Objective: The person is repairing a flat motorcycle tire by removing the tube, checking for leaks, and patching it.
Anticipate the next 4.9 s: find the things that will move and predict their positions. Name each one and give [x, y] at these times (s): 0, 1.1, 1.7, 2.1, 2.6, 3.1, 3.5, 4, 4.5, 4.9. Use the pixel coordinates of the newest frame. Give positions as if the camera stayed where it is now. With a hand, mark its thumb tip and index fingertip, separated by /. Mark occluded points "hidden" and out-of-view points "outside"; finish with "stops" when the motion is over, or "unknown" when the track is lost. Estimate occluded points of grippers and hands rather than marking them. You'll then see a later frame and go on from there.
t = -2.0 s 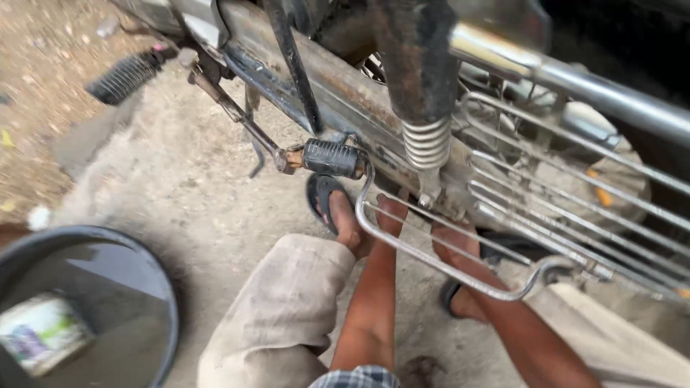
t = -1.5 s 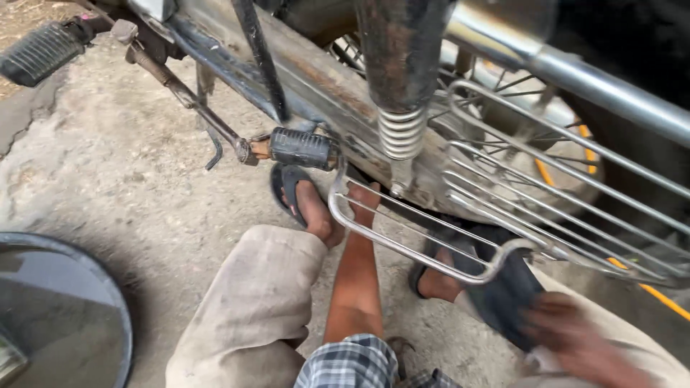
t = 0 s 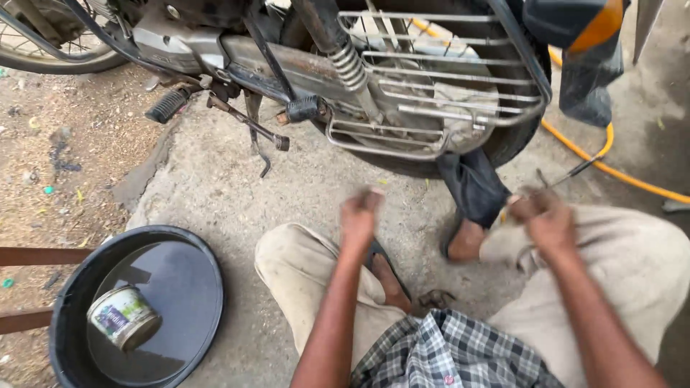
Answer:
black rubber inner tube: [474, 185] [474, 185] [417, 175] [403, 142] [365, 96] stops
spoked motorcycle rear wheel with tire: [415, 92] [435, 106] [420, 91] [413, 89] [423, 113] [410, 117] [406, 124] [417, 121] [410, 114] [413, 110]
left hand: [382, 195]/[372, 186] [461, 188]/[430, 174] [446, 188]/[431, 184] [452, 208]/[418, 181] [443, 195]/[424, 179] [398, 194]/[396, 197] [407, 209]/[396, 207] [410, 188]/[406, 189] [425, 199]/[422, 201] [395, 190]/[391, 185]
right hand: [513, 205]/[517, 200] [482, 177]/[509, 163] [485, 161]/[491, 141] [482, 155]/[495, 127] [487, 152]/[503, 143] [463, 173]/[479, 155] [465, 178]/[480, 161] [470, 160]/[477, 153] [482, 168]/[489, 150] [489, 151]/[503, 136]

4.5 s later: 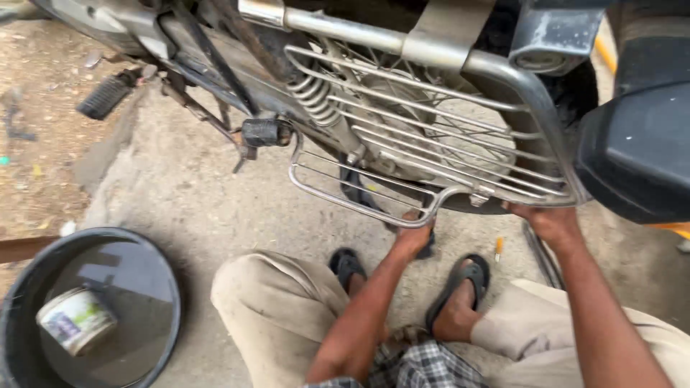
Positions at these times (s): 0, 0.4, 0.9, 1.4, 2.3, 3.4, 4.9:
black rubber inner tube: [367, 199] [367, 199] [367, 199] [367, 199] [420, 252] [415, 210] [437, 274]
spoked motorcycle rear wheel with tire: [420, 119] [426, 110] [437, 121] [440, 111] [446, 102] [430, 114] [413, 131]
left hand: [430, 206]/[426, 205] [396, 197]/[392, 188] [446, 187]/[425, 176] [437, 189]/[426, 185] [464, 282]/[458, 283] [344, 150]/[359, 150] [444, 273]/[451, 269]
right hand: [505, 191]/[516, 167] [519, 180]/[539, 159] [532, 165]/[537, 162] [515, 174]/[528, 162] [525, 176]/[547, 154] [507, 192]/[503, 191] [480, 198]/[496, 164]

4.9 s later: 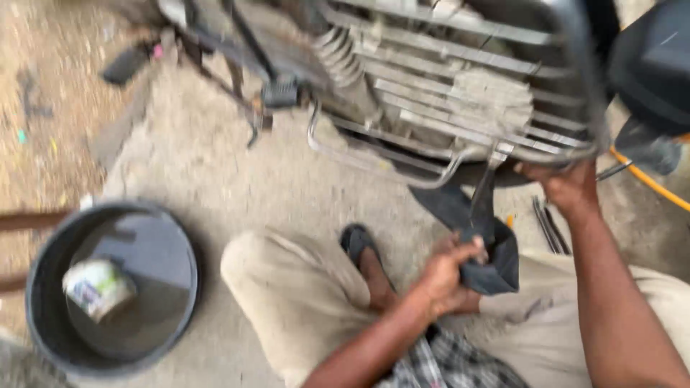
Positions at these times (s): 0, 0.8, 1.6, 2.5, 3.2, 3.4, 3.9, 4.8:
black rubber inner tube: [480, 232] [428, 219] [371, 182] [393, 189] [379, 181] [353, 166] [348, 157] [384, 171]
spoked motorcycle rear wheel with tire: [453, 92] [466, 100] [462, 87] [445, 80] [467, 99] [461, 98] [461, 97] [447, 92]
left hand: [481, 236]/[487, 234] [352, 127]/[353, 129] [444, 176]/[420, 155] [419, 191]/[404, 189] [349, 123]/[339, 124] [392, 148]/[376, 135] [396, 153]/[394, 153] [396, 189]/[376, 181]
right hand: [520, 163]/[540, 127] [568, 173]/[567, 176] [531, 159]/[552, 144] [535, 143]/[551, 130] [494, 190]/[499, 184] [487, 196]/[488, 194] [466, 188]/[472, 176] [488, 185]/[488, 172]

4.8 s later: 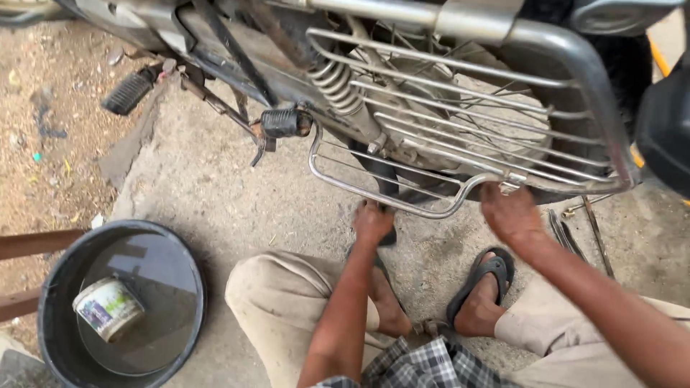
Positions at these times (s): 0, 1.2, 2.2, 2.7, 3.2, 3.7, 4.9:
black rubber inner tube: [386, 189] [390, 209] [394, 226] [365, 219] [373, 218] [377, 216] [399, 224]
spoked motorcycle rear wheel with tire: [442, 108] [449, 93] [477, 114] [459, 120] [465, 119] [468, 111] [459, 106]
left hand: [399, 207]/[379, 199] [487, 200]/[481, 193] [359, 152]/[358, 146] [450, 216]/[445, 186] [464, 214]/[464, 187] [451, 198]/[444, 180] [429, 201]/[401, 184]
right hand: [493, 199]/[492, 186] [504, 184]/[502, 168] [467, 195]/[471, 183] [470, 216]/[467, 190] [484, 218]/[493, 213] [502, 205]/[504, 198] [501, 195]/[505, 182]

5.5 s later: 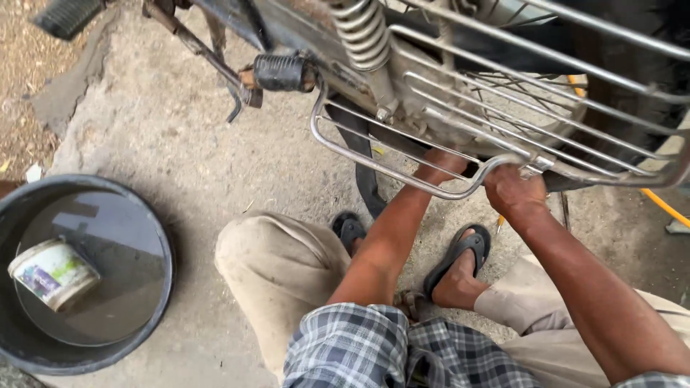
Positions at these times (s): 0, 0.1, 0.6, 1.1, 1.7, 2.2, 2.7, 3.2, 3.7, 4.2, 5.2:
black rubber inner tube: [367, 172] [372, 175] [375, 186] [379, 195] [373, 148] [351, 159] [352, 156] [343, 151] [436, 204] [369, 154] [318, 122]
spoked motorcycle rear wheel with tire: [474, 75] [476, 78] [469, 71] [468, 61] [488, 62] [479, 77] [479, 71] [470, 68] [468, 74] [481, 62] [460, 77]
left hand: [467, 157]/[465, 150] [472, 158]/[464, 154] [419, 183]/[415, 183] [330, 118]/[324, 108] [375, 115]/[374, 113] [462, 183]/[462, 154] [447, 169]/[450, 148] [432, 128]/[423, 124] [430, 218]/[423, 211] [336, 141]/[342, 121] [327, 134]/[302, 121]
right hand: [498, 178]/[502, 178] [497, 174]/[500, 173] [499, 177]/[503, 161] [484, 173]/[483, 152] [452, 168]/[453, 147] [470, 170]/[488, 158] [499, 178]/[505, 169] [501, 181]/[494, 161] [494, 166]/[495, 160] [543, 170]/[522, 155] [444, 163]/[447, 147]

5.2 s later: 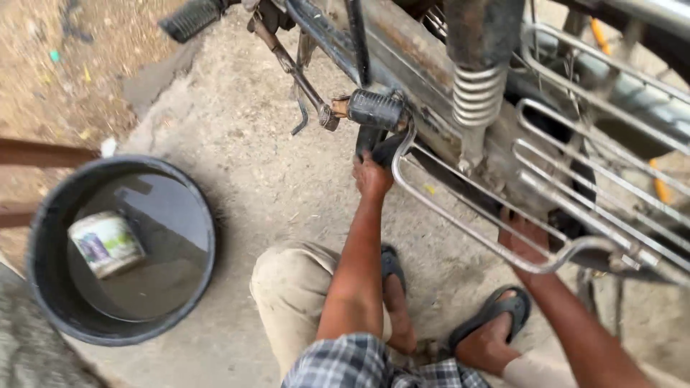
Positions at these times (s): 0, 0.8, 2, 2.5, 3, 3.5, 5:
black rubber inner tube: [383, 151] [461, 210] [400, 174] [405, 157] [409, 165] [404, 163] [385, 138]
spoked motorcycle rear wheel with tire: [544, 140] [567, 152] [567, 141] [597, 124] [597, 126] [591, 123] [550, 131]
left hand: [390, 165]/[367, 146] [434, 195]/[427, 202] [518, 239]/[523, 217] [519, 237]/[524, 225] [523, 239]/[534, 225] [525, 229]/[535, 216] [443, 158]/[434, 163]
right hand: [507, 222]/[513, 206] [514, 234]/[516, 216] [523, 246]/[520, 231] [587, 254]/[590, 236] [613, 255]/[604, 233] [574, 237]/[581, 224] [520, 225]/[524, 219]

